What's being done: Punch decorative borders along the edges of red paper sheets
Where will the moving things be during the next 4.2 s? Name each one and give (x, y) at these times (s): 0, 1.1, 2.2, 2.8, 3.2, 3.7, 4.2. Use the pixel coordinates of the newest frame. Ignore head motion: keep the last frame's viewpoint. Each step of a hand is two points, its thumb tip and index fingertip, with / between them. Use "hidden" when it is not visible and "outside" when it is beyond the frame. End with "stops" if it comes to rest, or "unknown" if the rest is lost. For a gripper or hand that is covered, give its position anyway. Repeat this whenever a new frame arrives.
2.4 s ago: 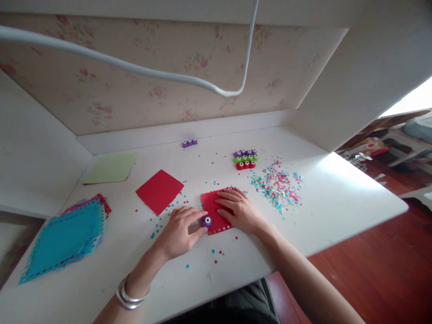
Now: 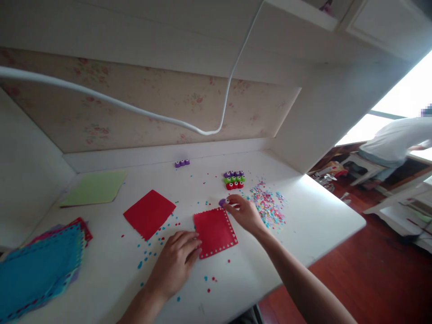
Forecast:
purple craft punch: (223, 202) (239, 172) stops
purple craft punch: (187, 162) (187, 162) (184, 186) (188, 224) (189, 228) (193, 231) (193, 232)
left hand: (196, 248)/(203, 244) (197, 251)/(203, 251) (187, 238)/(193, 234) (188, 232)/(189, 218) (188, 233)/(191, 223) (192, 235)/(193, 226) (193, 236)/(193, 227)
right hand: (225, 206)/(226, 202) (238, 169)/(241, 168) (185, 186)/(182, 179) (213, 217)/(213, 207) (219, 211)/(218, 212) (214, 213)/(214, 216) (214, 212)/(214, 216)

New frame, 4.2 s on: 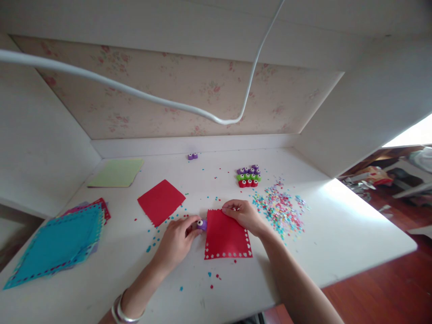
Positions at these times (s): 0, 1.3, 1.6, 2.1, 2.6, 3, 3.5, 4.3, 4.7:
red paper sheet with punched border: (227, 234) (228, 235) (227, 235) (227, 235) (225, 236) (219, 239) stops
purple craft punch: (201, 225) (202, 225) (202, 224) (202, 225) (204, 229) (204, 231) (203, 239) (207, 246) (211, 250)
left hand: (200, 229)/(201, 221) (200, 229)/(201, 220) (200, 230)/(201, 221) (200, 230)/(201, 222) (202, 236)/(205, 224) (201, 237)/(206, 226) (200, 242)/(207, 233) (204, 231)/(207, 231) (208, 232)/(206, 238)
right hand: (224, 209)/(223, 212) (224, 209)/(223, 213) (224, 209)/(223, 213) (224, 209)/(223, 213) (222, 210)/(220, 211) (219, 230)/(212, 222) stops

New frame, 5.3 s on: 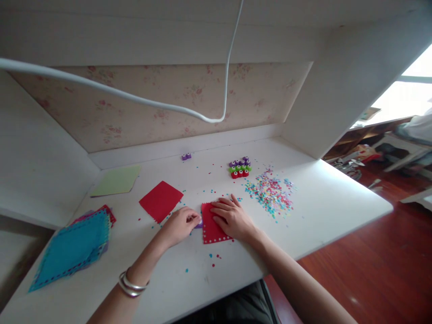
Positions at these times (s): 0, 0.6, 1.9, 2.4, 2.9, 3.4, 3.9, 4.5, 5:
red paper sheet with punched border: (215, 224) (219, 219) stops
purple craft punch: (198, 224) (196, 222) (242, 159) (238, 162) (241, 159) stops
purple craft punch: (188, 156) (188, 156) (188, 156) (188, 156) (188, 156) (192, 158) (194, 208) (197, 213) (200, 214)
left hand: (200, 217)/(200, 223) (194, 225)/(196, 211) (201, 236)/(208, 231) (201, 236)/(207, 232) (201, 235)/(207, 230) (200, 234)/(206, 231) (186, 219)/(186, 208) (195, 216)/(197, 208) (195, 218)/(198, 208)
right hand: (216, 218)/(209, 212) (198, 227)/(191, 217) (240, 157)/(242, 157) (232, 156)/(235, 153) unknown

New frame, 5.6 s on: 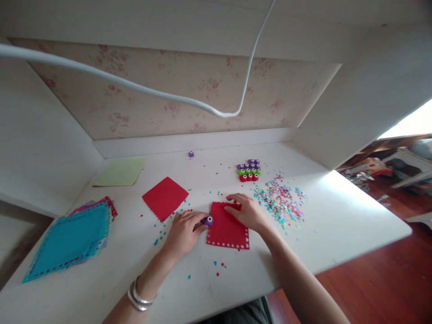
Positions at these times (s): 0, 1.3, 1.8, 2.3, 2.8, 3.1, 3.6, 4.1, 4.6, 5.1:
purple craft punch: (208, 221) (209, 221) (211, 223) (211, 224) (195, 218) (201, 224) (238, 166) (247, 161) stops
left hand: (207, 227)/(208, 217) (206, 227)/(211, 217) (214, 218)/(215, 220) (213, 221)/(211, 223) (197, 217)/(198, 217) (198, 227)/(202, 212) (200, 223)/(202, 216) (198, 222)/(203, 219) stops
right hand: (227, 206)/(226, 201) (223, 219)/(215, 211) (222, 219)/(215, 212) (223, 220)/(216, 213) (223, 220)/(217, 212) (212, 229)/(204, 217) (238, 167)/(237, 166) (246, 159)/(248, 159) (238, 154)/(239, 153) (182, 157)/(184, 153)

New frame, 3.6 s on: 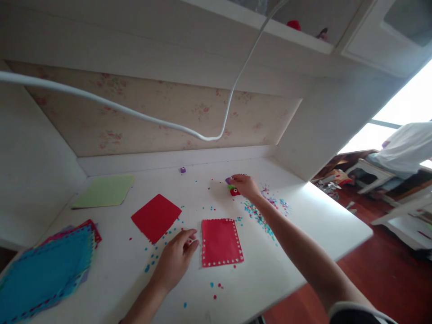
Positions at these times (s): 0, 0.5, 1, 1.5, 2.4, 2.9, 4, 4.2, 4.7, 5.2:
red paper sheet with punched border: (221, 241) (221, 241) (221, 241) (221, 241) (221, 241) (221, 248) (221, 254) (220, 254) (222, 253) (223, 251)
purple craft punch: (229, 181) (236, 176) stops
purple craft punch: (182, 170) (182, 170) (182, 170) (180, 172) (193, 225) (194, 227) (200, 233) (199, 233) (200, 235) (203, 239)
left hand: (195, 241)/(197, 234) (193, 240)/(198, 237) (192, 242)/(199, 238) (191, 241)/(198, 238) (191, 231)/(190, 219) (195, 230)/(196, 222) (199, 236)/(201, 226) (199, 237)/(202, 227) (200, 239)/(204, 228) (203, 245)/(206, 232)
right hand: (229, 182)/(228, 181) (236, 174)/(237, 173) (228, 169)/(229, 168) (175, 174)/(176, 169) (207, 222)/(205, 210) (215, 223)/(215, 224) (214, 227)/(213, 227) (214, 226)/(213, 226) (213, 225)/(212, 225) (212, 225)/(210, 222)

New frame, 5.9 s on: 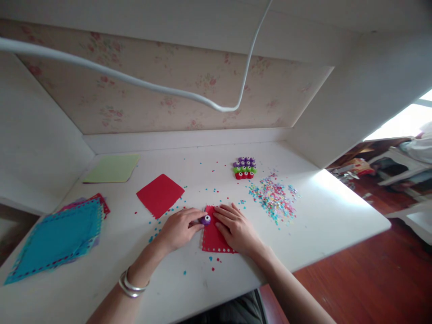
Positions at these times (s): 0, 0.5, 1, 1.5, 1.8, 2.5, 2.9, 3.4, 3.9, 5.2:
purple craft punch: (205, 220) (206, 220) (206, 219) (206, 219) (207, 220) (205, 222) (196, 214) (194, 216) (217, 172) (235, 161)
left hand: (202, 224)/(209, 214) (202, 223)/(209, 214) (202, 223)/(210, 214) (205, 218)/(208, 212) (210, 216)/(211, 220) (208, 215)/(207, 219) (196, 213)/(198, 210) (193, 218)/(196, 204) (189, 210)/(189, 204) (190, 211)/(193, 213)
right hand: (219, 224)/(211, 214) (219, 223)/(211, 214) (219, 223)/(210, 213) (219, 223)/(210, 213) (219, 224)/(210, 213) (219, 225)/(211, 216) (219, 225)/(210, 215) (200, 213)/(193, 200) (219, 170)/(219, 172) (251, 185)/(253, 197)

